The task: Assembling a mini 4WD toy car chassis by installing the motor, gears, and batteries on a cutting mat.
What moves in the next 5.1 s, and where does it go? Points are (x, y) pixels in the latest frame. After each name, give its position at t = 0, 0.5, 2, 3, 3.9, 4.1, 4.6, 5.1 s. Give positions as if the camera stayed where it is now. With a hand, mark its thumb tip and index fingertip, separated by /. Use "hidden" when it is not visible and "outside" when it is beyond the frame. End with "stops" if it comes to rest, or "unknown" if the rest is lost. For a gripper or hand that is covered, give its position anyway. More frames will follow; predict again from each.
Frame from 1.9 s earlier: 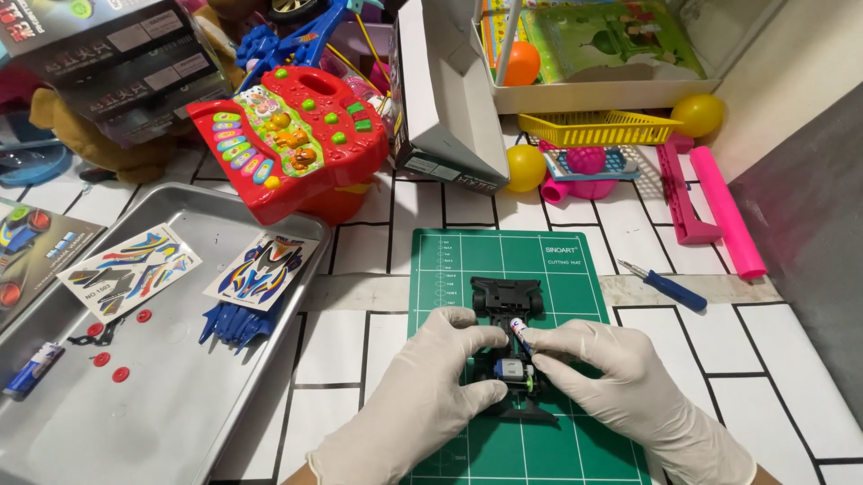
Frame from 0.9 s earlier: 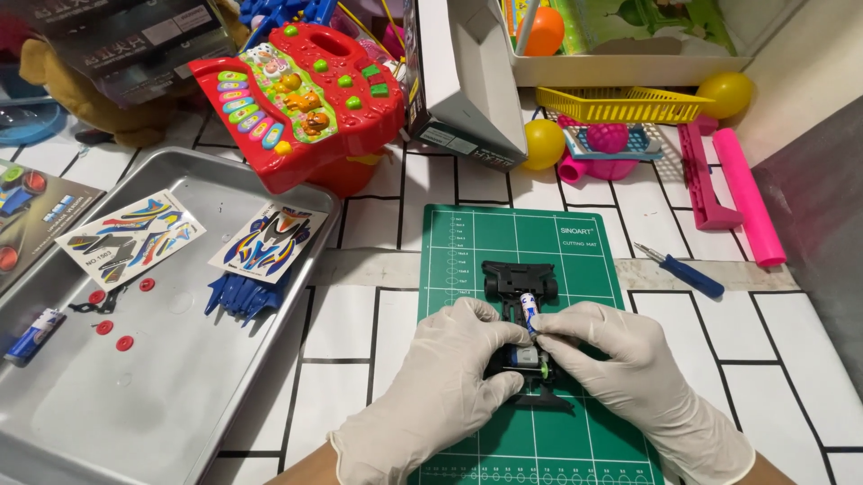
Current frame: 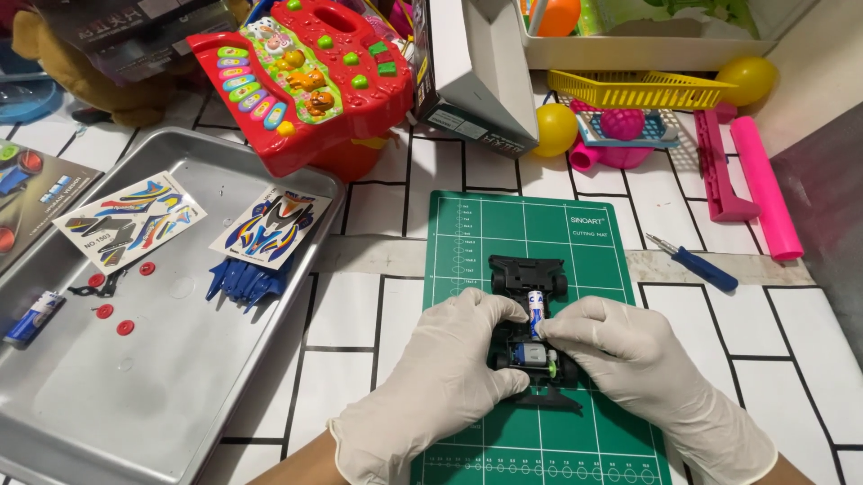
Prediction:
blue and white AA battery: (537, 314) (540, 316) (565, 339) stops
blue and white AA battery: (35, 318) (35, 318) hidden hidden (537, 339) (533, 341) (531, 333) (527, 328)
left hand: (526, 384)/(521, 321) (529, 383)/(517, 301) (83, 272)/(85, 227) (551, 333)/(588, 299) (523, 417)/(512, 290) (521, 423)/(512, 288) (521, 429)/(517, 305) (522, 429)/(514, 304)
right hand: (556, 342)/(542, 328) (564, 330)/(554, 315) (572, 328)/(564, 309) (551, 350)/(544, 314) (540, 352)/(537, 314) (533, 355)/(528, 318) (530, 345)/(527, 322) (538, 351)/(524, 335)

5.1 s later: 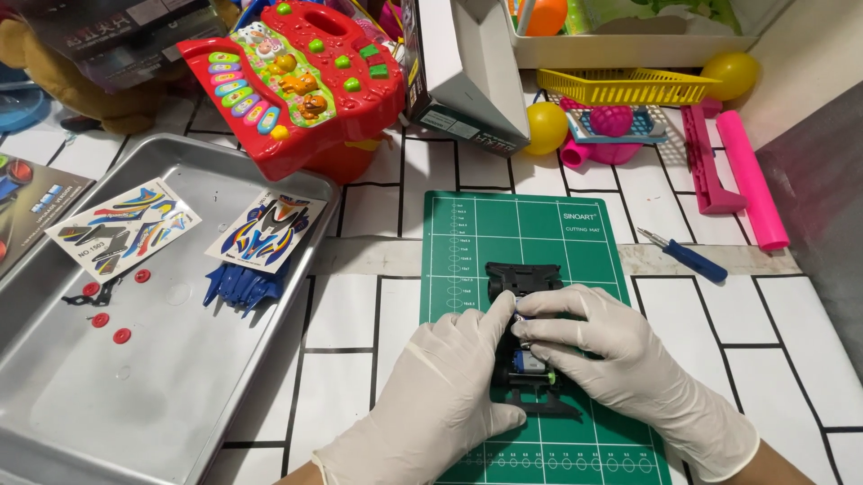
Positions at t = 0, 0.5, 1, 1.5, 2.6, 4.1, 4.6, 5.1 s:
black toy car chassis: (527, 339) (527, 341) (526, 340) (524, 341) (542, 340) (541, 359) stops
blue and white AA battery: (520, 323) (517, 313) (513, 313) (512, 318) (557, 352) stops
left hand: (519, 424)/(508, 300) (519, 427)/(507, 303) (516, 426)/(506, 309) (517, 429)/(503, 316) (519, 433)/(530, 296) (555, 365)/(551, 339) (557, 365)/(549, 341) (556, 364)/(547, 347)
right hand: (533, 346)/(518, 330) (529, 342)/(521, 329) (526, 341)/(519, 334) (524, 342)/(516, 337) (582, 268)/(574, 250) (593, 294)/(577, 257) (588, 304)/(552, 278) (582, 309)/(548, 284)

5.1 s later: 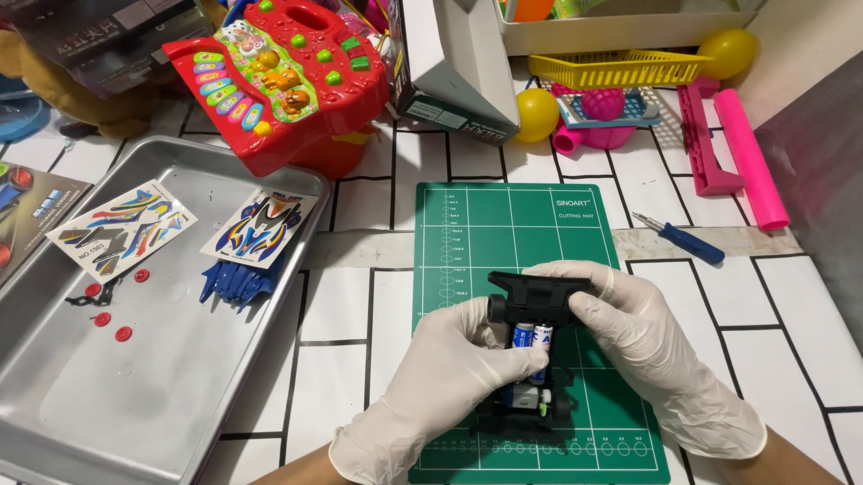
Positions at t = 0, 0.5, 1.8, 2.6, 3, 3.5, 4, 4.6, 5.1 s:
right hand: (570, 299)/(538, 275) (564, 303)/(537, 278) (546, 327)/(541, 283) (536, 326)/(538, 290) (536, 329)/(540, 293) stops

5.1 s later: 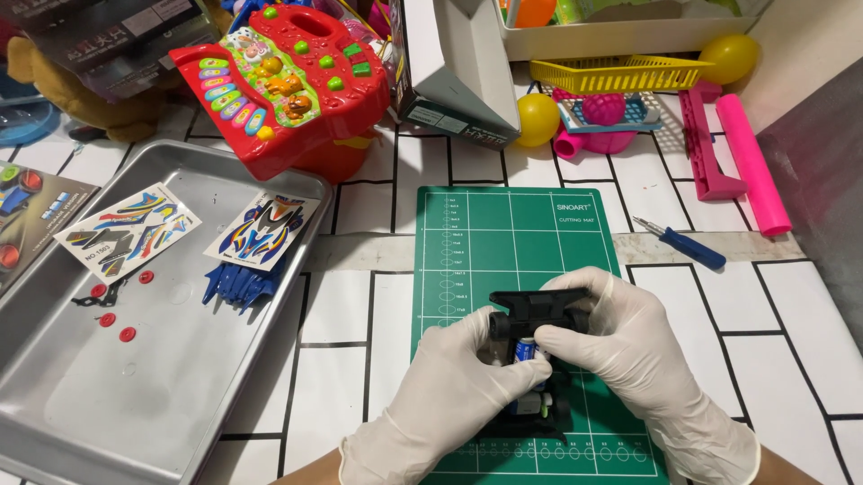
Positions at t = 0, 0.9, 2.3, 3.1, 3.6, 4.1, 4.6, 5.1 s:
black toy car chassis: (530, 361) (514, 346) (508, 362) stops
blue and white AA battery: (541, 356) (541, 356) (510, 342) (510, 344) (515, 337) (522, 322) (519, 325) (508, 313)
blue and white AA battery: (525, 353) (525, 353) (494, 343) (493, 341) (498, 334) (504, 328) (502, 331) (487, 318)
left hand: (545, 363)/(535, 348) (531, 357)/(497, 283) (508, 355)/(509, 297) (504, 352)/(509, 292) (505, 320)/(516, 305) (522, 344)/(524, 310) (517, 346)/(525, 317) (512, 333)/(514, 299)
right hand: (538, 336)/(546, 300) (554, 305)/(543, 254) (517, 360)/(509, 306) (515, 345)/(508, 302) (523, 320)/(516, 284) (527, 308)/(519, 280) (526, 310)/(525, 277) (555, 293)/(547, 268)

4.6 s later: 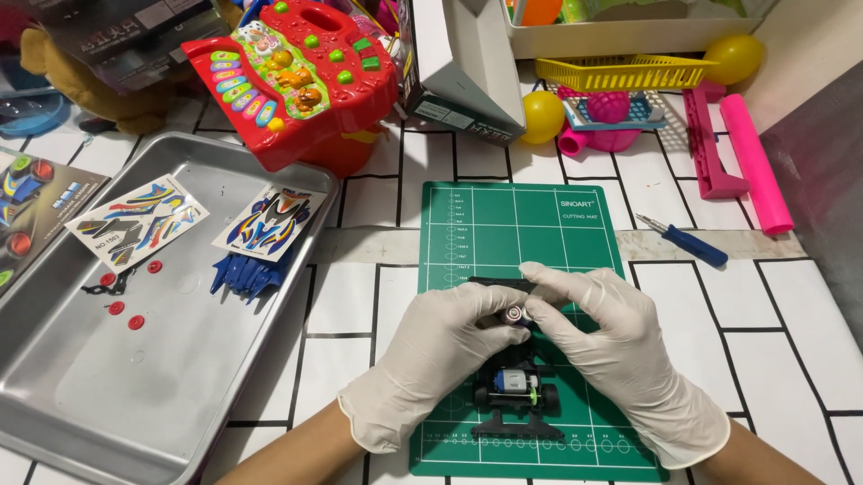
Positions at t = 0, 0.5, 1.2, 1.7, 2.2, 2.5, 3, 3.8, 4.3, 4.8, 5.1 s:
blue and white AA battery: (527, 313) (517, 300) (284, 301) (229, 338) (230, 362) (229, 371) (223, 389) stops
blue and white AA battery: (512, 314) (501, 300) (258, 309) (203, 347) (203, 366) (198, 369) (179, 357) stops
black plastic clip: (121, 282) (121, 282) (121, 282) (121, 282) (121, 282) (121, 282) (121, 282) (107, 268) (413, 312) (513, 317) (511, 319)
sticker sheet marked NO.1502: (136, 222) (136, 222) (136, 222) (136, 222) (136, 222) (136, 222) (136, 222) (158, 234) stops
left hand: (523, 336)/(532, 307) (518, 322)/(521, 289) (290, 330)/(303, 277) (229, 353)/(241, 330) (229, 372)/(242, 364) (224, 386)/(243, 364) (91, 314)/(107, 288) (83, 273)/(96, 278) (381, 301)/(386, 327) (499, 300)/(497, 330) (482, 309)/(482, 290)
right hand: (532, 301)/(532, 267) (562, 283)/(554, 259) (557, 291)/(545, 267) (554, 294)/(545, 271) (557, 290)/(545, 268) (557, 291)/(546, 269) (560, 293)/(546, 273) (559, 289)/(548, 270) (533, 316)/(546, 297) (531, 331)/(538, 315) (528, 327)/(521, 315)

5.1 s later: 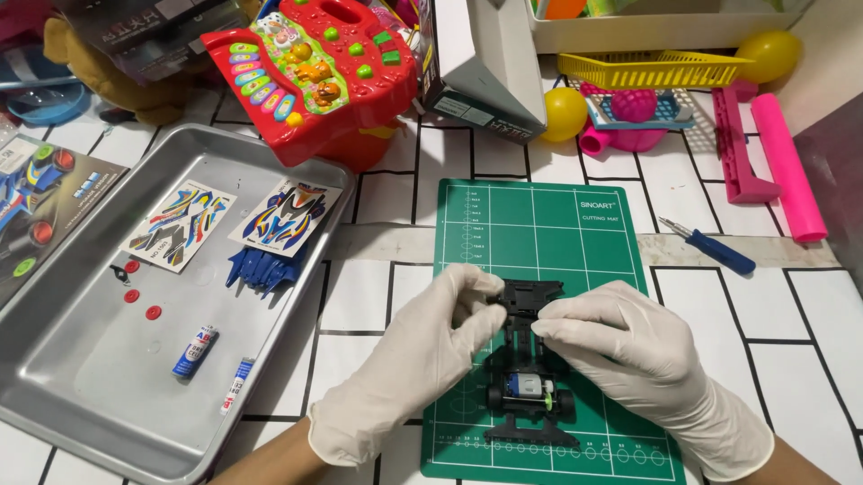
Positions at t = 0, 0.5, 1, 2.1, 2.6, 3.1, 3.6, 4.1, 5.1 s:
black plastic clip: (529, 327) (521, 338) (523, 340) (535, 340) (535, 342) stops
left hand: (499, 316)/(498, 296) (528, 402)/(523, 293) (527, 408)/(523, 328) (534, 399)/(531, 339) (533, 401)/(530, 339) (533, 402)/(529, 340) (533, 398)/(525, 351) (535, 400)/(531, 355) (533, 402)/(530, 339)
right hand: (547, 337)/(541, 325) (546, 343)/(532, 336) (542, 347)/(532, 342) (552, 346)/(540, 343) (561, 345)/(541, 341) (579, 333)/(540, 345) (584, 341)/(539, 348) (576, 336)/(543, 346) (570, 353)/(543, 345)

